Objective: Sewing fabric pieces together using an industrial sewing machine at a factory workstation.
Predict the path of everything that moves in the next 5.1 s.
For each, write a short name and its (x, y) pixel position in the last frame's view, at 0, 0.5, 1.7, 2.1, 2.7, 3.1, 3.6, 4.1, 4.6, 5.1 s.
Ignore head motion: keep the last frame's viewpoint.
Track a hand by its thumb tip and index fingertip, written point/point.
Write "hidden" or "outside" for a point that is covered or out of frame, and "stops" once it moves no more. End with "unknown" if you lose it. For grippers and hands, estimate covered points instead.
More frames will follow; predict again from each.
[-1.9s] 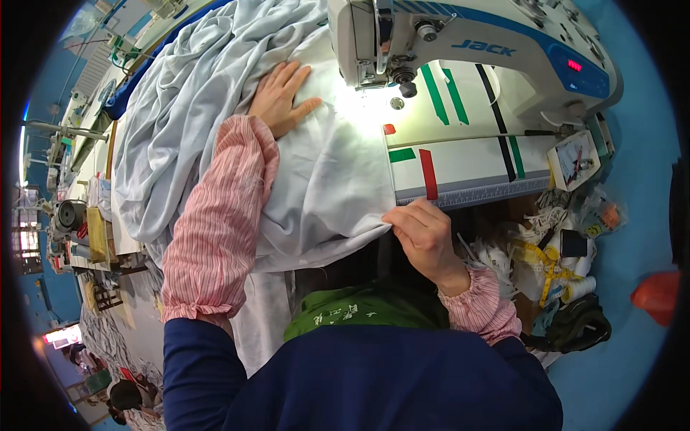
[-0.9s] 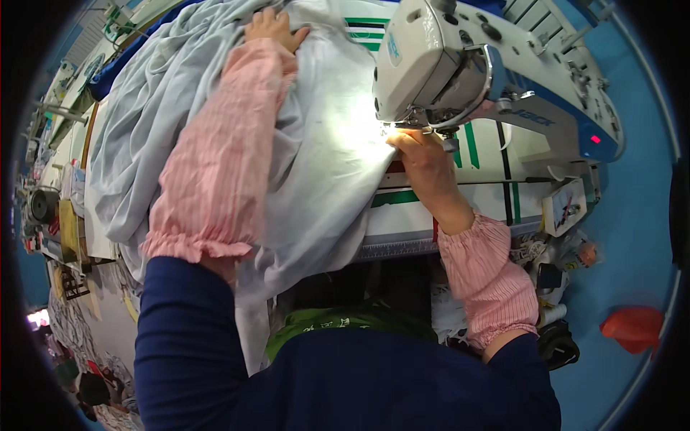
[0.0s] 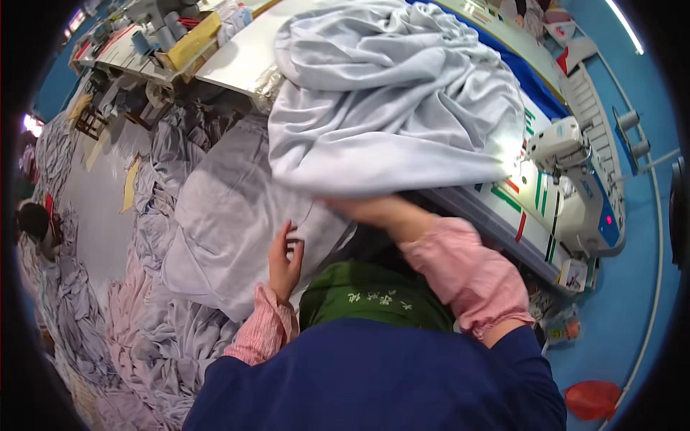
large pale grey fabric: (388, 108) (456, 96) (463, 113) (460, 79) (308, 113) (319, 133) (348, 166) (388, 175) (383, 134) (385, 142)
left hand: (299, 244)/(291, 221) (380, 106)/(383, 80) (356, 63)/(368, 59) outside unknown
right hand: (324, 193)/(325, 164) (534, 217)/(528, 199) (542, 246)/(536, 222) (529, 196)/(519, 181) (400, 208)/(386, 190) (410, 207)/(422, 180) (405, 285)/(403, 280) (396, 265)/(404, 255) (434, 314)/(438, 315) (414, 229)/(421, 217)

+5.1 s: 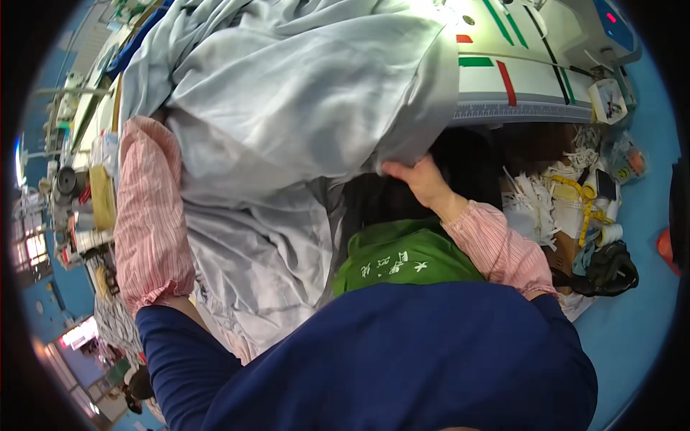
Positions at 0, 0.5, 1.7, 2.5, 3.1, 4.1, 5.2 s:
large pale grey fabric: (291, 108) (280, 161) (410, 235) (379, 181) (340, 174) (346, 71) (341, 67)
left hand: (166, 100)/(165, 96) (336, 209)/(323, 196) (463, 327)/(468, 324) (458, 328)/(462, 325) (445, 318)/(445, 315) (352, 102)/(332, 63) (314, 22)/(287, 2)
right hand: (387, 167)/(385, 148) (385, 273)/(379, 267) (482, 300)/(472, 293) (445, 227)/(435, 228) (458, 271)/(453, 271) (463, 239)/(464, 234) (476, 153)/(476, 139)

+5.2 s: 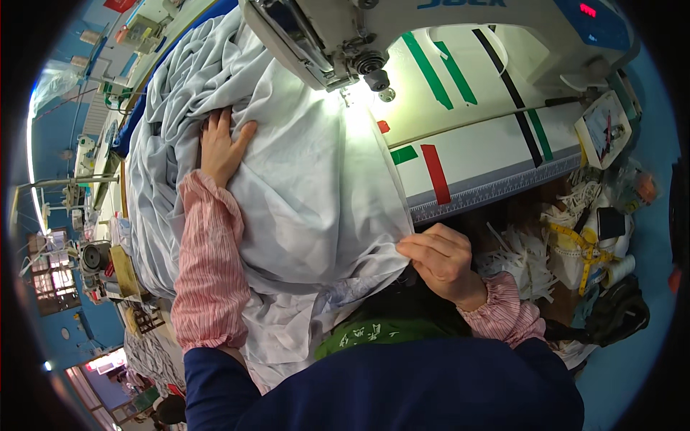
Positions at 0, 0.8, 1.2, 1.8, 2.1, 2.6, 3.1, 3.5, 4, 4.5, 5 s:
large pale grey fabric: (275, 178) (270, 158) (275, 151) (220, 169) (220, 169) (260, 252) (242, 314) (257, 324) (247, 222) (242, 176) (306, 191)
left hand: (252, 124)/(227, 104) (238, 65)/(218, 69) (239, 47)/(216, 58) (283, 178)/(272, 135) (297, 267)/(285, 245) (312, 313)/(295, 303) (318, 381)/(318, 382) (395, 395)/(397, 392) (370, 203)/(371, 179) (344, 126)/(340, 105) (328, 84)/(330, 71)
right hand: (413, 252)/(403, 245) (377, 146)/(367, 141) (378, 118)/(369, 114) (399, 72)/(407, 71) (410, 26)/(416, 27) (342, 269)/(344, 262) (384, 373)/(369, 374) (416, 383)/(414, 387) (420, 342)/(420, 342) (414, 317)/(414, 314) (411, 308)/(411, 305)

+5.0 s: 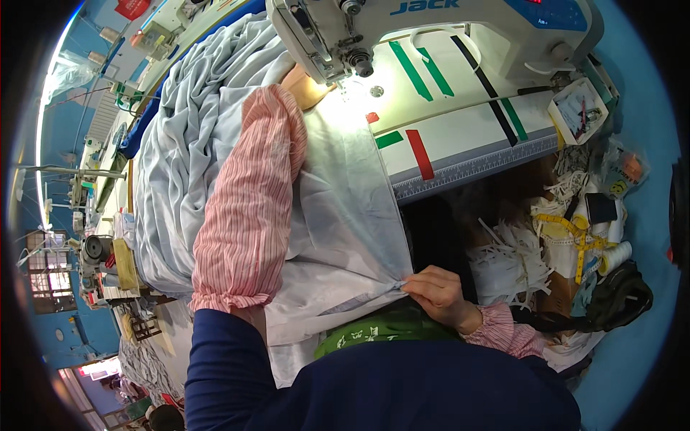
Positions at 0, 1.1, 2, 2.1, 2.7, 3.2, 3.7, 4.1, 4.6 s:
large pale grey fabric: (307, 183) (304, 173) (288, 190) (302, 178) (253, 227) (271, 217) (268, 202) (228, 243) (242, 243)
left hand: (328, 89)/(330, 78) (301, 43)/(299, 35) (280, 28)/(279, 23) (278, 31)/(278, 25) (258, 320)/(253, 314) (268, 305)/(254, 294) (233, 327)/(233, 329) (270, 332)/(264, 327) (218, 290)/(221, 278)
right hand: (406, 292)/(406, 287) (390, 204)/(385, 191) (373, 127)/(369, 123) (381, 132)/(370, 124) (374, 297)/(361, 293) (314, 330)/(299, 330) (306, 330)/(295, 326) (250, 318)/(253, 308) (290, 312)/(287, 306)

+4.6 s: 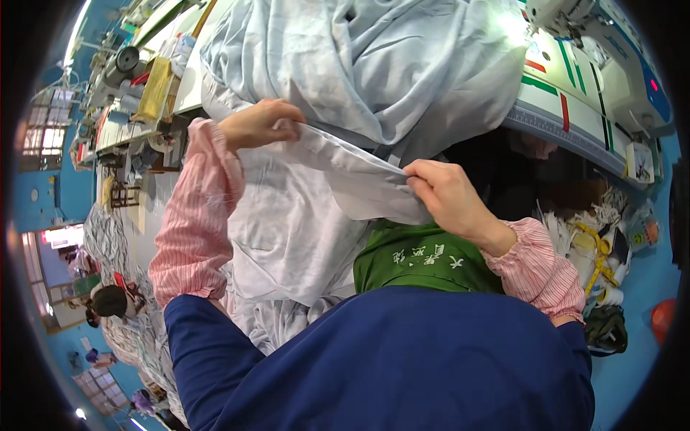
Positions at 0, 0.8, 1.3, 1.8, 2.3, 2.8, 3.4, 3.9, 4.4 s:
large pale grey fabric: (356, 97) (393, 81) (403, 67) (406, 68) (432, 37) (323, 50) (264, 70) (264, 180) (380, 135)
left hand: (290, 137)/(301, 126) (240, 76)/(237, 77) (231, 58)/(230, 61) (461, 69)/(463, 59) (408, 11)/(407, 10) unknown
right hand: (411, 181)/(407, 175) (478, 183)/(484, 182) (494, 151)/(502, 148) (469, 50)/(468, 43) (555, 42)/(540, 15) (563, 186)/(559, 173) (432, 101)/(444, 63) (409, 151)/(398, 139) (509, 228)/(517, 227)

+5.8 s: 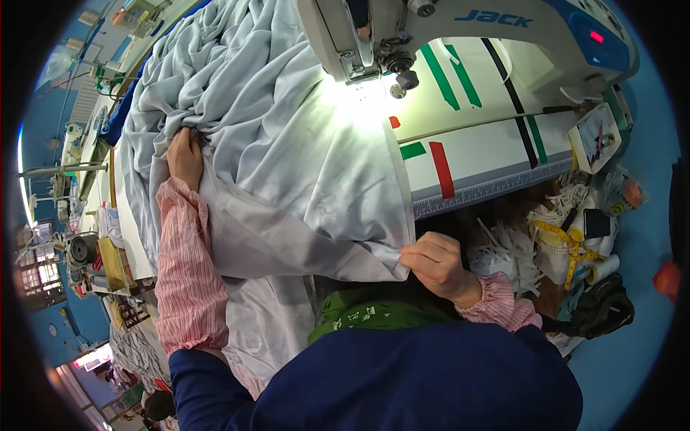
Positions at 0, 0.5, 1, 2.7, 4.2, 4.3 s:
large pale grey fabric: (270, 156) (271, 148) (264, 129) (269, 406) (270, 151) (270, 151)
left hand: (194, 134)/(192, 130) (192, 100)/(189, 95) (189, 69)/(187, 66) outside (353, 226)/(355, 221) (349, 217)/(348, 213)
right hand: (410, 260)/(405, 259) (407, 208)/(405, 205) (386, 150)/(389, 144) (358, 389)/(353, 395) (412, 295)/(418, 294) (412, 287)/(418, 286)

